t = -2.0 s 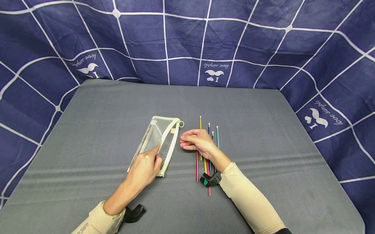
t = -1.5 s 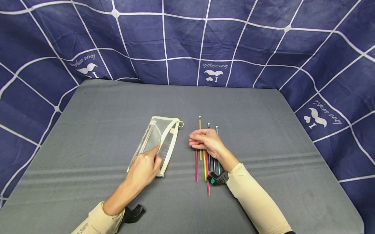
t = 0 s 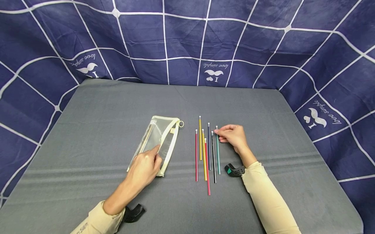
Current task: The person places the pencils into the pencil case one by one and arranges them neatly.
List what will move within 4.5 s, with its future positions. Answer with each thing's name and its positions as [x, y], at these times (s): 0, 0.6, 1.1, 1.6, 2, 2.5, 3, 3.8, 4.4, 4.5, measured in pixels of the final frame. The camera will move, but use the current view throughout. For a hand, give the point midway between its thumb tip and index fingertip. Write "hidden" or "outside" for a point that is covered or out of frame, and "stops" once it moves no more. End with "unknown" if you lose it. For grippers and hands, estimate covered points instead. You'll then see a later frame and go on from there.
teal pencil: [218, 150] [218, 150] [219, 151] [220, 151] [221, 149] [218, 147] [214, 145] [203, 144] [196, 142] [194, 142]
right hand: [215, 133] [215, 136] [216, 138] [218, 137] [220, 135] [220, 133] [216, 132] [206, 130] [200, 129] [199, 129]

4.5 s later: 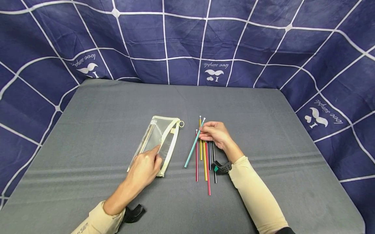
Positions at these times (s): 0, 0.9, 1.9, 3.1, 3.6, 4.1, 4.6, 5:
teal pencil: [195, 142] [181, 142] [172, 147] [148, 143] stops
right hand: [199, 129] [186, 129] [176, 134] [170, 136] [177, 135] [188, 131] [196, 130] [204, 129]

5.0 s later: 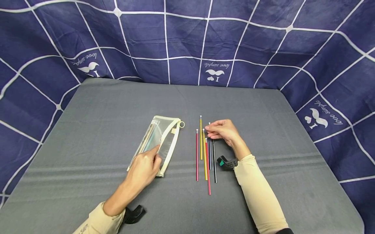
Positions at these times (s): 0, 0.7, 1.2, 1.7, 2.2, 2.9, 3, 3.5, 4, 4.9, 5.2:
black pencil: [214, 157] [214, 157] [214, 157] [216, 157] [217, 157] [218, 151] [218, 150] [213, 144] [208, 140] [201, 139] [197, 139]
right hand: [205, 129] [212, 136] [211, 141] [212, 142] [213, 142] [218, 135] [218, 134] [219, 129] [216, 127] [209, 125] [206, 125]

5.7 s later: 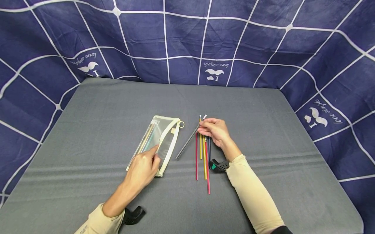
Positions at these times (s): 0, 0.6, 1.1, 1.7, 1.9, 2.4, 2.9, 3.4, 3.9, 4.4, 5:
black pencil: [191, 137] [180, 140] [173, 144] [156, 141] [149, 142] stops
right hand: [200, 124] [189, 126] [179, 131] [170, 134] [170, 134] [171, 134] [177, 132] [184, 130] [195, 126] [204, 127] [207, 130]

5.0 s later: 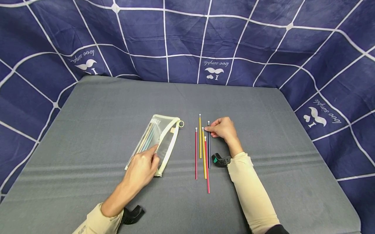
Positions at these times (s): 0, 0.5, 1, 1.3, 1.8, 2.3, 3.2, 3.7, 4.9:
dark blue pencil: [209, 144] [211, 146] [212, 145] [212, 144] [209, 142] [200, 140] [188, 139] [180, 142] [151, 141]
right hand: [207, 129] [208, 130] [210, 129] [210, 127] [208, 125] [204, 124] [195, 125] [189, 126] [171, 133]

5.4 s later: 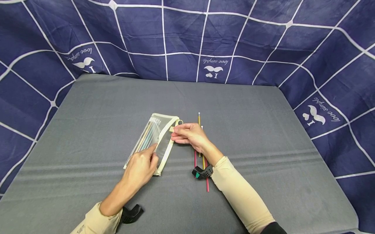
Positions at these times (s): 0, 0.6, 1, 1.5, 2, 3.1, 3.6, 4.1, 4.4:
red pencil: [206, 163] [206, 163] [206, 163] [206, 163] [206, 163] [212, 158] [214, 157] [210, 149] [204, 145]
right hand: [171, 131] [175, 129] [185, 128] [199, 133] [203, 142] [206, 141] [208, 138] [210, 130] [208, 127]

